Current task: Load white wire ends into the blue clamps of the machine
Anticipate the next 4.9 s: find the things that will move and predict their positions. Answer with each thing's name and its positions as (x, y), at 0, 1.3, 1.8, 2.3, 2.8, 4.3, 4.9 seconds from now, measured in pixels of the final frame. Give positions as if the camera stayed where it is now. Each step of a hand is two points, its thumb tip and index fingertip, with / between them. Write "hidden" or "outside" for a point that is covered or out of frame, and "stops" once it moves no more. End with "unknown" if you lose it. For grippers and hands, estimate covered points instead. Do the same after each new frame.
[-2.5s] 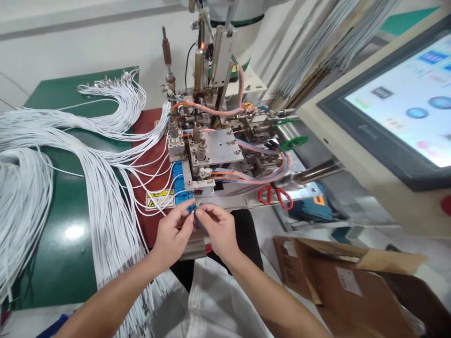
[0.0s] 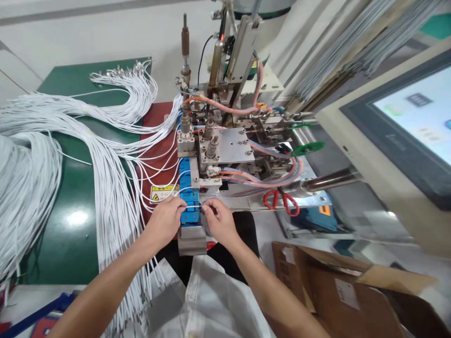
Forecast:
white wire: (189, 207) (188, 207) (185, 187) stops
white wire: hidden hidden (172, 229) (203, 217) (205, 212) (198, 208) (197, 209)
left hand: (183, 206)/(188, 209) (180, 209)/(181, 210) (177, 239)/(177, 237) (194, 219)/(198, 221) (195, 218)/(207, 208) (197, 215)/(198, 214) (193, 213)/(195, 203)
right hand: (205, 206)/(203, 210) (203, 199)/(207, 213) (227, 196)/(221, 206) (225, 212)/(213, 214) (214, 211)/(210, 210) (205, 209)/(202, 213) (208, 207)/(206, 212)

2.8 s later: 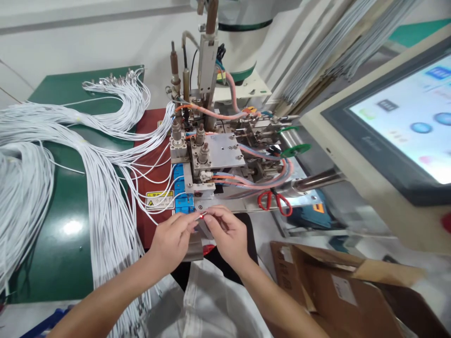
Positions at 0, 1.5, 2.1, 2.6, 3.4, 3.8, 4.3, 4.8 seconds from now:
white wire: (198, 218) (192, 215) (191, 215) (184, 213) (182, 204) (179, 194) stops
white wire: hidden hidden hidden hidden hidden (152, 247) (200, 222) (197, 220)
left hand: (189, 224)/(201, 214) (191, 221)/(192, 219) (188, 219)/(190, 209) (174, 215)/(180, 216) (171, 223)/(179, 214) (156, 263)/(153, 268) (196, 225)/(203, 213) (196, 222)/(198, 230)
right hand: (208, 216)/(204, 216) (199, 215)/(196, 219) (202, 212)/(200, 218) (200, 212)/(199, 217) (210, 199)/(207, 209) (222, 201)/(217, 215) (210, 217)/(205, 219) (204, 218)/(202, 223)

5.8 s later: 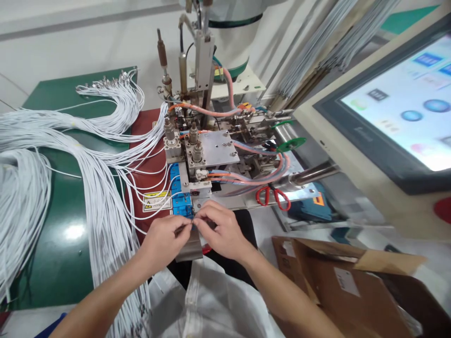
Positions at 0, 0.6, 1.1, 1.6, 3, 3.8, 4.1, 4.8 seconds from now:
white wire: (191, 222) (190, 216) (185, 214) (184, 212) (177, 195) stops
white wire: hidden hidden hidden hidden hidden (175, 255) (186, 248) (194, 218)
bundle of white wires: (92, 169) (92, 169) (92, 169) (92, 169) (91, 178) (92, 172) stops
left hand: (189, 225)/(194, 229) (189, 222)/(193, 209) (176, 218)/(181, 217) (173, 213)/(180, 214) (113, 222)/(90, 206) (160, 260)/(166, 255) (178, 249)/(177, 250) (190, 221)/(195, 218)
right hand: (197, 218)/(197, 227) (197, 214)/(196, 219) (200, 210)/(197, 214) (199, 209)/(197, 214) unknown

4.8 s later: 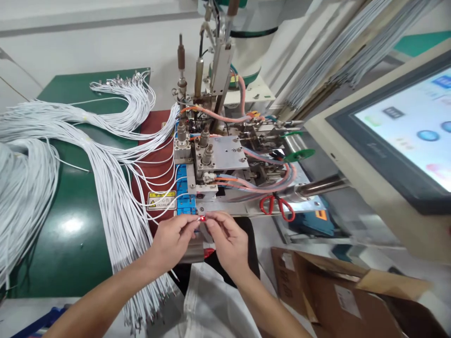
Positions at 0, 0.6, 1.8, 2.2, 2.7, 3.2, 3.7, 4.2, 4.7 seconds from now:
white wire: (199, 219) (195, 215) (192, 217) (190, 214) (189, 213) (188, 213) (181, 194) stops
white wire: hidden hidden hidden hidden hidden hidden (167, 245) (198, 233) (199, 223)
left hand: (195, 222)/(200, 220) (193, 219)/(194, 222) (191, 221)/(191, 224) (184, 218)/(188, 211) (180, 213)/(185, 216) (179, 216)/(185, 216) (169, 248)/(174, 241) (185, 235)/(188, 234) (195, 227)/(202, 224)
right hand: (211, 218)/(206, 216) (200, 216)/(198, 221) (198, 216)/(196, 221) (204, 214)/(201, 219) (203, 213)/(201, 217) (200, 206)/(203, 219) (218, 201)/(213, 214) (227, 218)/(212, 225) (210, 223)/(205, 224)

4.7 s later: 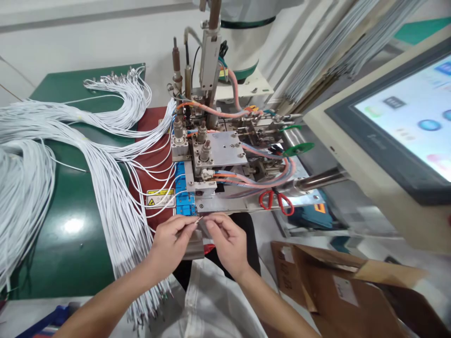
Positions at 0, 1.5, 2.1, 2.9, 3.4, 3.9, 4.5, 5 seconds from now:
white wire: (198, 221) (196, 217) (194, 223) (191, 214) (186, 211) (186, 210) (180, 193) (180, 193)
left hand: (194, 225)/(201, 221) (191, 223)/(194, 222) (189, 226)/(193, 231) (189, 220)/(191, 210) (180, 212)/(185, 213) (179, 213)/(185, 214) (171, 223)/(179, 216) (170, 269)/(165, 266)
right hand: (209, 220)/(204, 221) (200, 217)/(198, 222) (198, 221)/(197, 229) (199, 214)/(200, 221) (201, 211)/(200, 215) (199, 204)/(202, 215) (216, 199)/(211, 208) (218, 206)/(213, 219)

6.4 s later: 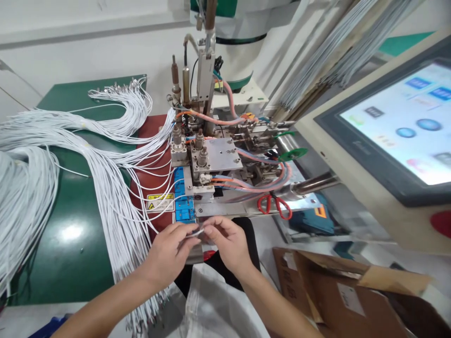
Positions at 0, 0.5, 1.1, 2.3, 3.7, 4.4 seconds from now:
white wire: (197, 233) (195, 227) (194, 224) (191, 219) (188, 215) (188, 215)
left hand: (193, 236)/(198, 231) (191, 233)/(195, 236) (193, 227)/(194, 231) (188, 221)/(188, 227) (177, 218)/(185, 218) (176, 219)/(184, 218)
right hand: (206, 227)/(203, 228) (203, 226)/(198, 227) (201, 224)/(198, 229) (196, 221)/(196, 232) (199, 207)/(199, 215) (200, 210)/(199, 215)

